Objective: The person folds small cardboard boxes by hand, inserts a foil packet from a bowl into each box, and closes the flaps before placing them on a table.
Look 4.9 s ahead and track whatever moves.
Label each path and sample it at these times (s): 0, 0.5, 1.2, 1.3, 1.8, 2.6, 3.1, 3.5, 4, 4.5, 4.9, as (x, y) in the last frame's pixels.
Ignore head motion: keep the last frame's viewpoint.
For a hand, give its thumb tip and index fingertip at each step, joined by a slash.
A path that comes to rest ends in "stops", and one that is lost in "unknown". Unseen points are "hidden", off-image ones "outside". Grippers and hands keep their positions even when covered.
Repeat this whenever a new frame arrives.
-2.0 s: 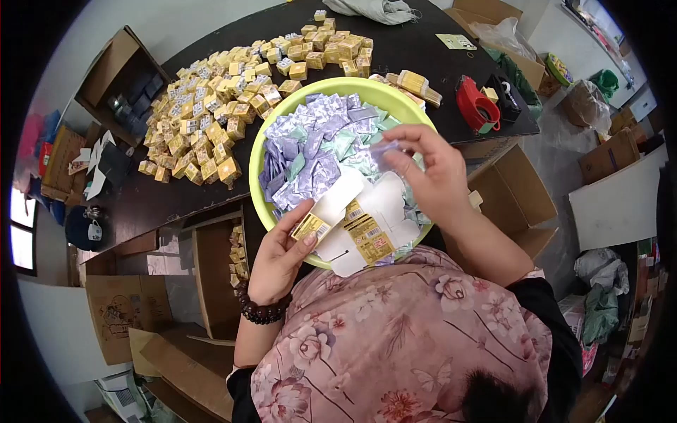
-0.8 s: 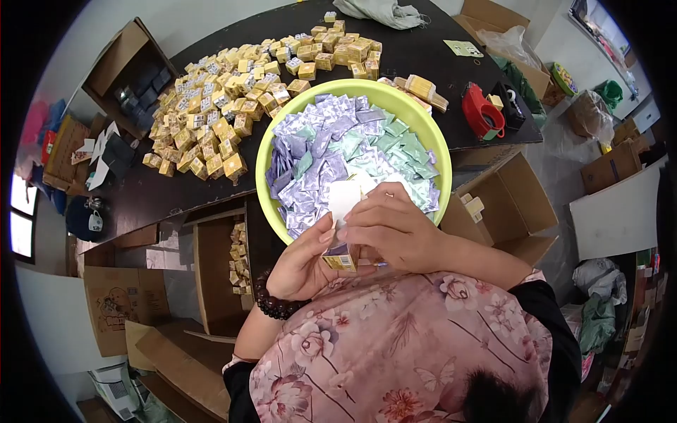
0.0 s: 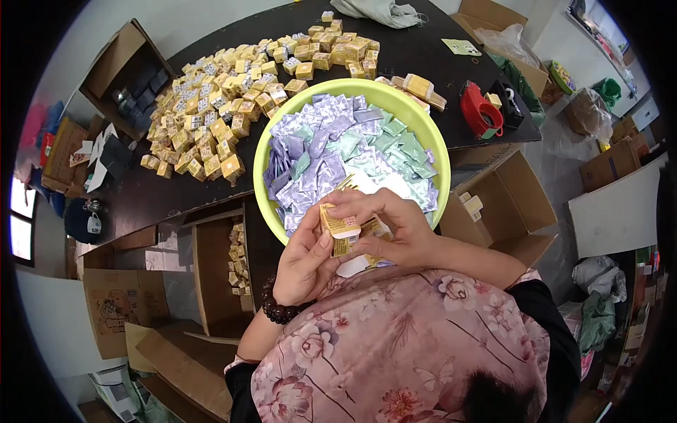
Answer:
small yellow cardboard box: (341, 227) (335, 226) (220, 224) (216, 236) hidden hidden hidden hidden hidden hidden hidden
small yellow cardboard box: (372, 241) (372, 241) (372, 241) (372, 241) (377, 243) (363, 223) (357, 220) (364, 223) (367, 228) (369, 223) (364, 227)
right hand: (353, 243)/(353, 225) (354, 226)/(347, 218) (380, 247)/(365, 221) (383, 251)/(368, 227) (385, 252)/(376, 227) (377, 233)/(364, 221) (368, 227)/(355, 196) (372, 229)/(371, 190) (373, 236)/(366, 220) (361, 220)/(361, 205) (362, 225)/(353, 213)

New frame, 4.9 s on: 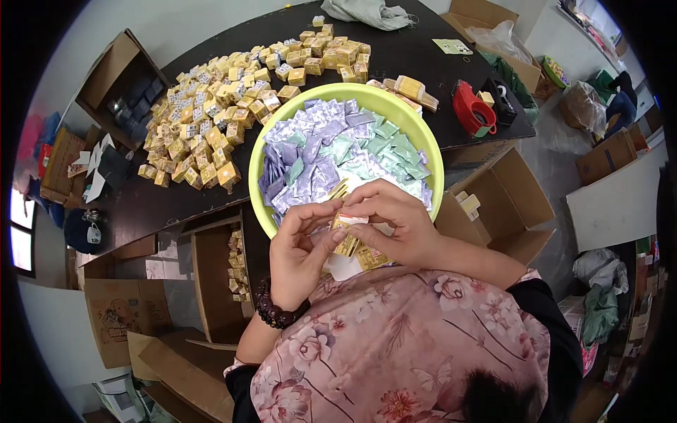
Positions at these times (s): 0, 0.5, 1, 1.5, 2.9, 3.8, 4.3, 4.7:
small yellow cardboard box: (348, 231) (349, 228) (347, 229) (296, 230) (339, 229) (330, 230) (216, 252) hidden
small yellow cardboard box: (371, 257) (371, 257) (371, 257) (371, 257) (371, 257) (371, 257) (371, 257) (348, 211)
left hand: (341, 234)/(330, 209) (339, 229)/(332, 221) (339, 229)/(331, 215) (292, 234)/(299, 211) (323, 228)/(337, 202) (324, 231)/(327, 208) (218, 253)/(200, 250) (300, 243)/(305, 225)
right hand: (355, 228)/(345, 216) (359, 219)/(349, 208) (357, 232)/(341, 212) (408, 159)/(403, 152) (349, 241)/(346, 235) (346, 236)/(333, 226) (377, 256)/(368, 230) (378, 198)/(373, 179)

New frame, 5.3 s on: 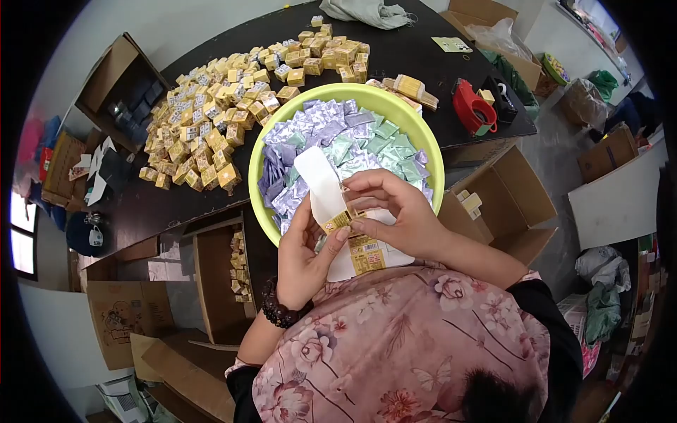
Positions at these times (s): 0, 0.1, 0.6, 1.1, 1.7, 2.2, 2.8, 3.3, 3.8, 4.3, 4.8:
small yellow cardboard box: (337, 219) (339, 219) (345, 228) (343, 223) (340, 234) (347, 235) (339, 238) (317, 211) (332, 214) (326, 242) (317, 241)
green foil packet: hidden hidden hidden hidden hidden hidden (395, 162) (348, 216) (333, 219) hidden hidden
left hand: (345, 232)/(323, 188) (343, 232)/(318, 186) (347, 248)/(329, 205) (348, 238)/(320, 207) (338, 236)/(324, 206) (339, 234)/(333, 215) (337, 239)/(335, 216) (314, 214)/(311, 185) (312, 214)/(326, 195) (321, 242)/(332, 205) (318, 236)/(331, 202)
right hand: (353, 222)/(350, 191) (355, 225)/(350, 186) (366, 241)/(345, 221) (354, 232)/(353, 216) (351, 235)/(337, 222) (352, 230)/(341, 218) (393, 165)/(398, 153) (361, 219)/(349, 206) (359, 231)/(347, 214) (354, 262)/(337, 253) (337, 251)/(328, 233)

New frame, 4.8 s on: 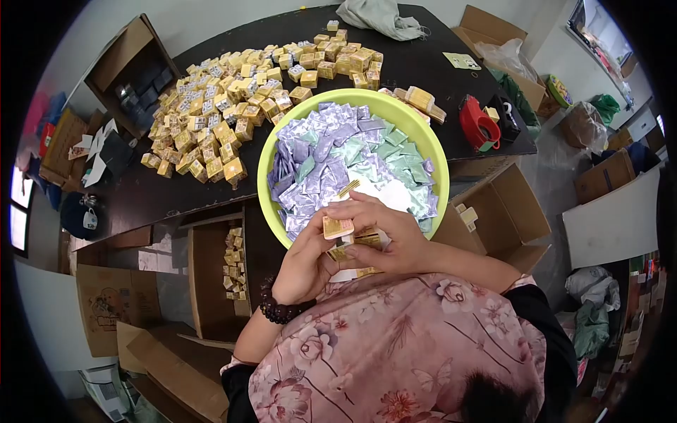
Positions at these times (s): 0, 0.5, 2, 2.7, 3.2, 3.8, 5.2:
small yellow cardboard box: (365, 269) (365, 269) (353, 202) (359, 222) (366, 234) (364, 228) (363, 234)
left hand: (332, 232)/(346, 202) (342, 240)/(347, 199) (329, 210)/(327, 185) (362, 232)/(342, 185) (358, 249)/(356, 217) (360, 241)/(343, 207) (354, 230)/(347, 223)
right hand: (349, 249)/(344, 231) (359, 236)/(351, 224) (386, 200)/(377, 189) (370, 232)/(367, 195) (373, 252)/(368, 220) (366, 229)/(368, 214) (372, 235)/(359, 213)

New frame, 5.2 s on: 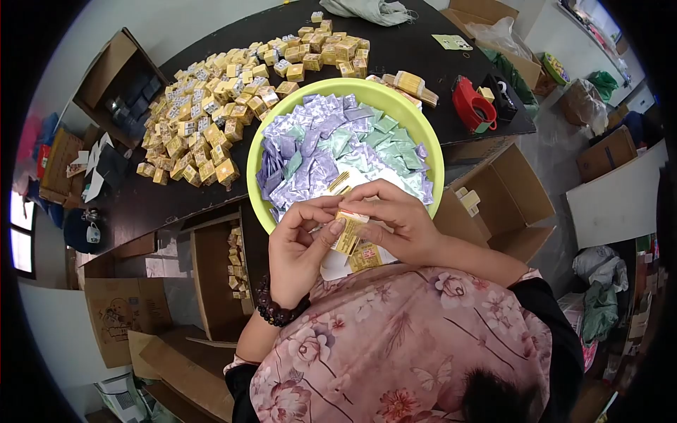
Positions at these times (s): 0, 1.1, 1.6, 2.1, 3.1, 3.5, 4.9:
small yellow cardboard box: (348, 231) (349, 229) (349, 229) (341, 230) (305, 213) (319, 214) (334, 224)
green foil packet: hidden hidden hidden hidden (396, 152) (346, 210) hidden
left hand: (340, 227)/(333, 220) (340, 221)/(338, 204) (344, 225)/(343, 204) (333, 227)/(335, 205) (304, 222)/(295, 202) (325, 225)/(306, 202) (317, 222)/(331, 191)
right hand: (359, 230)/(344, 209) (361, 223)/(359, 213) (359, 213)/(357, 203) (353, 230)/(353, 199) (392, 166)/(396, 140) (356, 215)/(355, 199) (344, 220)/(338, 208)

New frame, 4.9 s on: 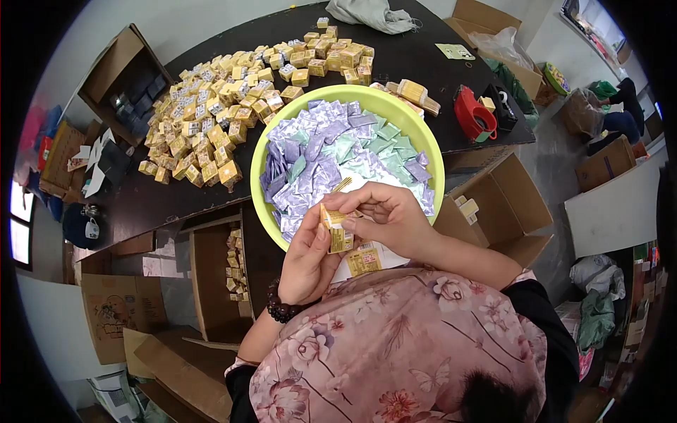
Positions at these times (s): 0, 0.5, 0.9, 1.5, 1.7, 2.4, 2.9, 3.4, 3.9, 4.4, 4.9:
small yellow cardboard box: (337, 227) (335, 228) (327, 225) (332, 226) (333, 227) (226, 231) hidden hidden hidden hidden hidden
small yellow cardboard box: (363, 261) (363, 261) (363, 261) (363, 261) (363, 261) (363, 261) (362, 253) (357, 199) (345, 206) (349, 213) (354, 223)
left hand: (321, 225)/(335, 196) (324, 224)/(333, 199) (327, 225)/(331, 197) (341, 236)/(336, 198) (343, 237)/(338, 200) (221, 230)/(212, 212) (261, 242)/(250, 229) (299, 226)/(299, 201) (345, 224)/(316, 177) (346, 234)/(331, 192) (347, 240)/(340, 205)
right hand: (348, 224)/(342, 212) (347, 232)/(336, 223) (345, 229)/(338, 219) (360, 235)/(352, 230) (360, 238)/(354, 233) (367, 262)/(358, 245) (361, 257)/(360, 233) (373, 191)/(362, 186) (357, 210)/(347, 183) (363, 223)/(344, 185) (364, 228)/(351, 212)

